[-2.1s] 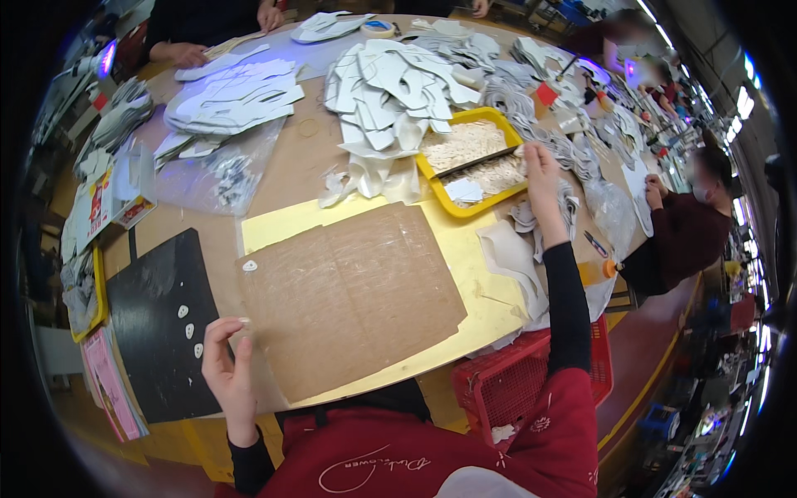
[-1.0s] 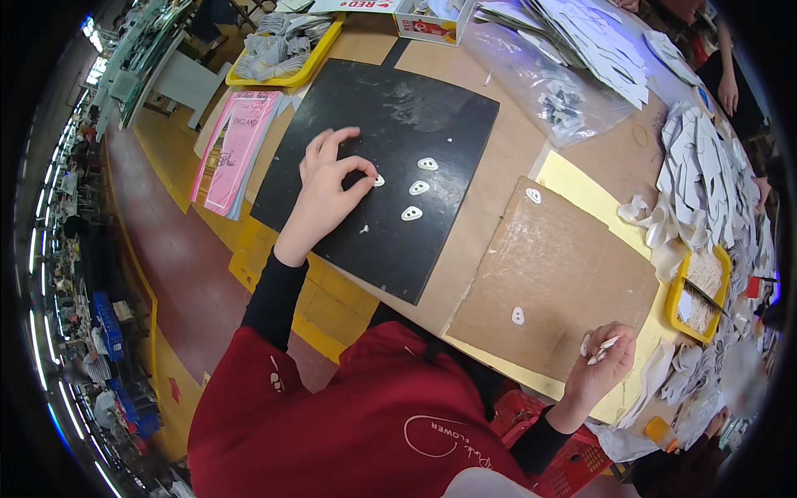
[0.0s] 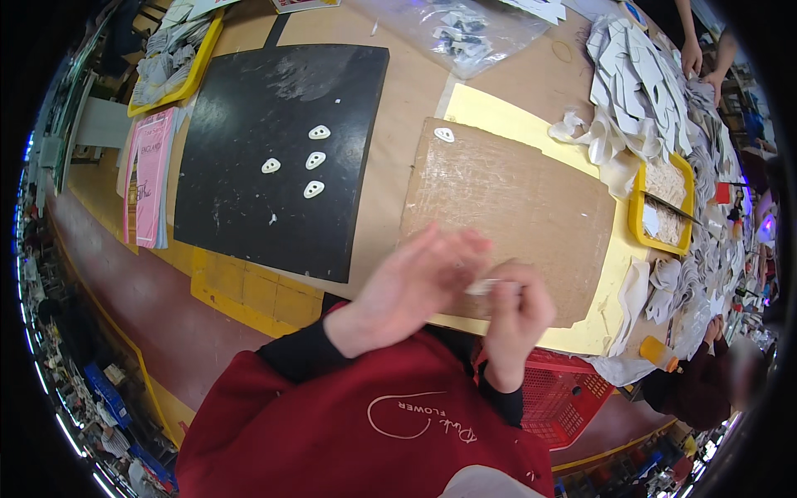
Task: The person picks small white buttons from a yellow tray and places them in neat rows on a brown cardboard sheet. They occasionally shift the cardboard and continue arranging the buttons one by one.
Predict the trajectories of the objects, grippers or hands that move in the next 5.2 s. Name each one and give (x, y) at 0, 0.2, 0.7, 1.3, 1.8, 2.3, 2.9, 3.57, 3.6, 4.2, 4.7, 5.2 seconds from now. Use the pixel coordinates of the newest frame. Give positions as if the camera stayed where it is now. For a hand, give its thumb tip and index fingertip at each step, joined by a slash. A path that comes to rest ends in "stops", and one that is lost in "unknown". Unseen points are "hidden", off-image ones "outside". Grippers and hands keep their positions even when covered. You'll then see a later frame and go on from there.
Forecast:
handful of small white buttons: (483, 288) (440, 267) (399, 224) (424, 253) (411, 218) (413, 211) (423, 209) (408, 227) (409, 230) (408, 231) (394, 226) (397, 242)
white triangular button: (460, 268) (460, 268) (460, 268) (454, 243) (444, 202) (440, 163) stops
white triangular button: hidden hidden hidden hidden hidden hidden (433, 204) (431, 192) (431, 193) (433, 185) stops
left hand: (429, 224)/(471, 234) (460, 238)/(498, 246) (401, 194)/(428, 196) (451, 255)/(459, 262) (432, 216)/(441, 225) (414, 205)/(438, 210) (422, 214)/(425, 199) (407, 218)/(428, 205) (408, 222)/(428, 209) (420, 228)/(425, 218) (397, 218)/(418, 209) (413, 240)/(420, 241)
right hand: (490, 277)/(487, 278) (449, 269)/(452, 259) (471, 277)/(478, 253) (463, 255)/(463, 245) (457, 210)/(457, 200) (452, 171)/(451, 162) (441, 214)/(434, 205) (444, 199)/(445, 192) (444, 200)/(446, 193) (434, 237)/(440, 230) (438, 220)/(448, 217) (438, 221)/(452, 215)

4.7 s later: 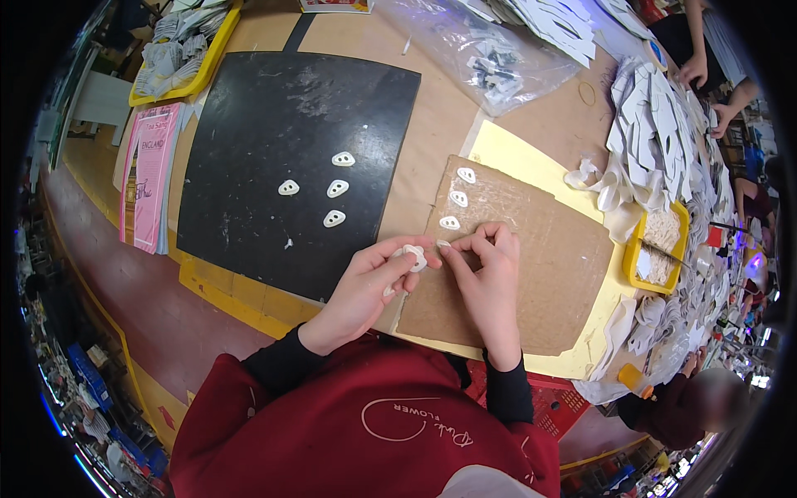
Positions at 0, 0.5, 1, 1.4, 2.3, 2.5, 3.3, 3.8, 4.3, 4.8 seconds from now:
handful of small white buttons: (408, 259) (409, 273) (411, 271) (407, 273) (403, 276) (402, 286) (398, 293) (410, 293) (406, 304) (396, 315)
left hand: (414, 253)/(432, 243) (426, 273)/(431, 272) (429, 269)/(435, 270) (432, 274)/(432, 269) (410, 278)/(420, 274) (417, 288)/(424, 289) (411, 297)/(420, 298) (422, 295)/(417, 289) (415, 295)/(431, 286) (416, 317)/(421, 319)
right hand: (448, 252)/(458, 250) (448, 252)/(462, 248) (447, 277)/(449, 267) (441, 290)/(445, 278) (442, 281)/(450, 282) (438, 291)/(445, 286) (444, 309)/(443, 302) (434, 299)/(440, 299) (432, 300)/(439, 300) (426, 319)/(430, 308)

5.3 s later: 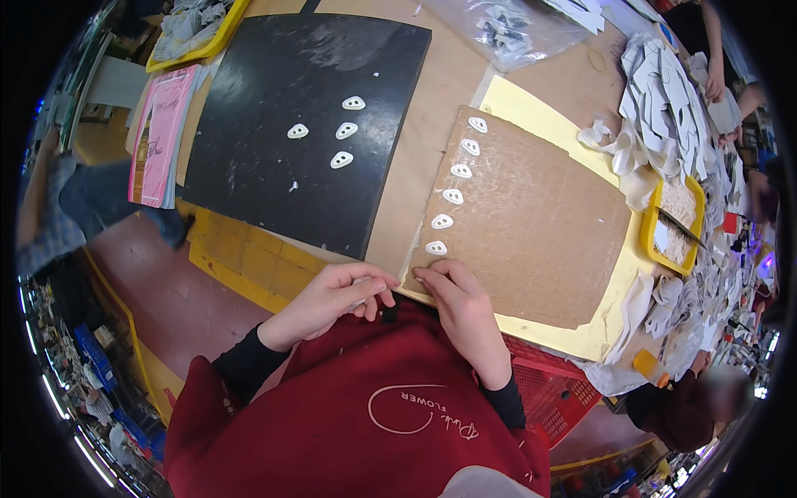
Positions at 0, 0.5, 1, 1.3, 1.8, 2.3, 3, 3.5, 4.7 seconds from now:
handful of small white buttons: (364, 286) (424, 254) (461, 215) (463, 213) (428, 210) (424, 218) (447, 214) (459, 222) (315, 205)
white triangular button: hidden hidden (497, 219) (494, 225) (519, 156) (508, 139) (515, 140) stops
white triangular button: hidden hidden hidden hidden hidden hidden (489, 201) (482, 208) (511, 157)
left hand: (380, 285)/(398, 284) (436, 250)/(455, 223) (483, 219)/(499, 214) (490, 223)/(497, 206) (442, 187)/(456, 175) (428, 212)/(445, 213) (468, 203)/(484, 214) (481, 224)/(488, 226) (318, 170)/(341, 167)
right hand: (431, 285)/(422, 272) (478, 263)/(482, 248) (510, 240)/(510, 227) (504, 234)/(510, 216) (526, 160)/(525, 153) (516, 143)/(518, 140) (507, 206)/(503, 204) (488, 211)/(486, 201) (522, 159)/(522, 154)

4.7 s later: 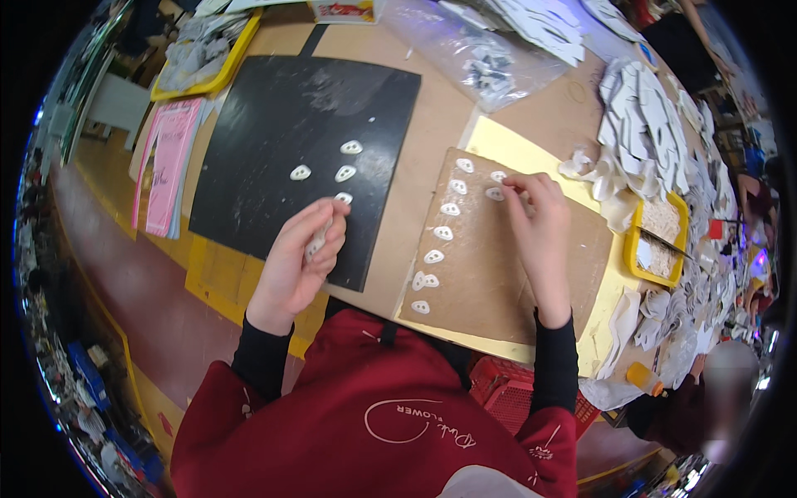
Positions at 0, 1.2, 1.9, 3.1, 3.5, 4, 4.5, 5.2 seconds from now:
handful of small white buttons: (318, 242) (358, 252) (429, 262) (377, 236) (391, 259) hidden hidden hidden
white triangular button: (417, 281) (398, 297) (452, 260) (485, 213) stops
left hand: (320, 210)/(340, 207) (368, 233)/(384, 229) (451, 265)/(461, 261) (396, 234)/(407, 239) (420, 259)/(412, 265) (431, 266)/(422, 255) (433, 266)/(425, 253) (425, 261)/(422, 251)
right hand: (506, 195)/(506, 190) (408, 304)/(409, 286) (467, 274)/(468, 260) (493, 216)/(491, 206) (495, 216)/(498, 209) (443, 266)/(448, 255) (441, 266)/(445, 256) (435, 269)/(441, 258)

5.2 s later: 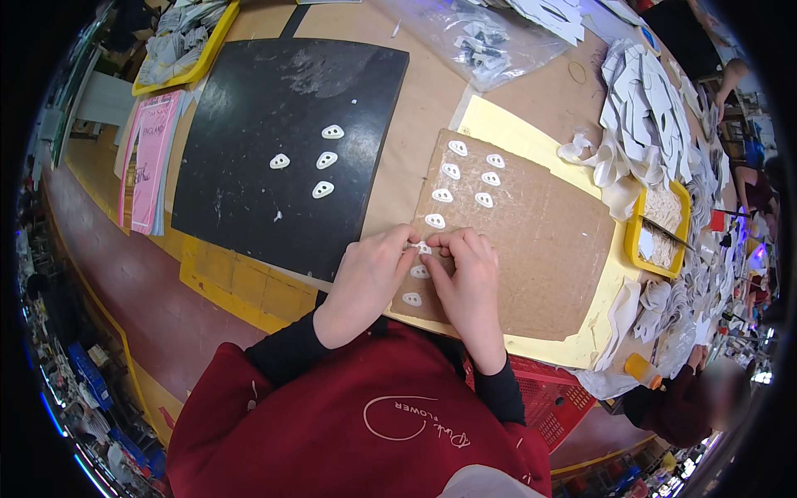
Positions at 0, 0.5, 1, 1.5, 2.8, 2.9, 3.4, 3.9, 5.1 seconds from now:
handful of small white buttons: hidden hidden hidden hidden (418, 237) (439, 233) (439, 271) (381, 225) (411, 267)
white triangular button: hidden hidden hidden hidden hidden hidden (451, 273) (477, 229) (476, 225)
left hand: (416, 250)/(413, 240) (418, 248)/(414, 237) (420, 248)/(416, 243) (423, 248)/(418, 237) (433, 223)/(448, 197) (453, 238)/(463, 206) (455, 289)/(463, 233) (397, 218)/(412, 191) (429, 255)/(446, 249)
right hand: (427, 258)/(433, 247) (428, 255)/(435, 245) (430, 255)/(438, 245) (459, 258)/(462, 250) (488, 254)/(488, 243) (481, 258)/(485, 245) (462, 276)/(464, 267) (486, 233)/(492, 232) (472, 276)/(472, 267)

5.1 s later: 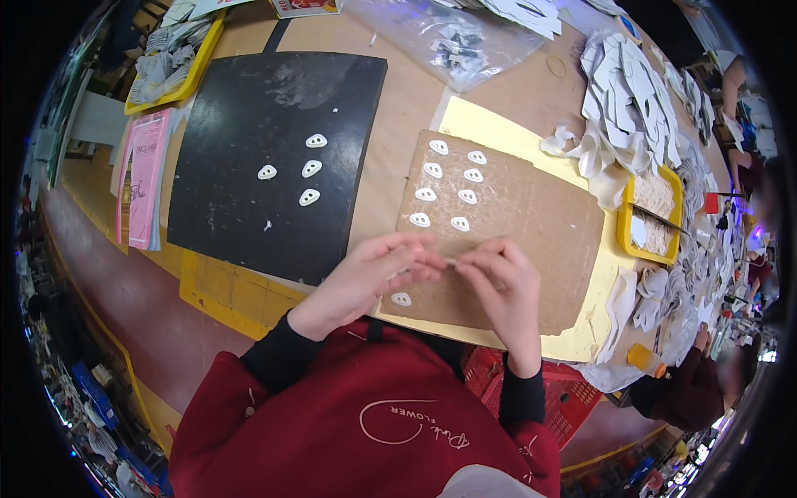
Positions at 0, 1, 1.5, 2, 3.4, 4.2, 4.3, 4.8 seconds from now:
handful of small white buttons: (401, 265) (397, 253) (405, 264) (416, 273) (394, 290) (393, 278) (380, 258) (411, 266)
white triangular button: (451, 261) (451, 243) stops
white triangular button: hidden (436, 260) (437, 268) (446, 274) (443, 269) stops
left hand: (418, 252)/(435, 245) (424, 257)/(430, 256) (434, 272)/(437, 262) (439, 279)/(439, 273) (431, 295)/(436, 291) (416, 289)/(422, 259) (396, 258)/(405, 216) (409, 266)/(418, 246)
right hand: (462, 270)/(462, 261) (455, 259)/(461, 250) (446, 285)/(446, 266) (451, 286)/(451, 272) (447, 304)/(454, 295) (450, 311)/(449, 296) (451, 303)/(450, 292) (443, 306)/(442, 299)

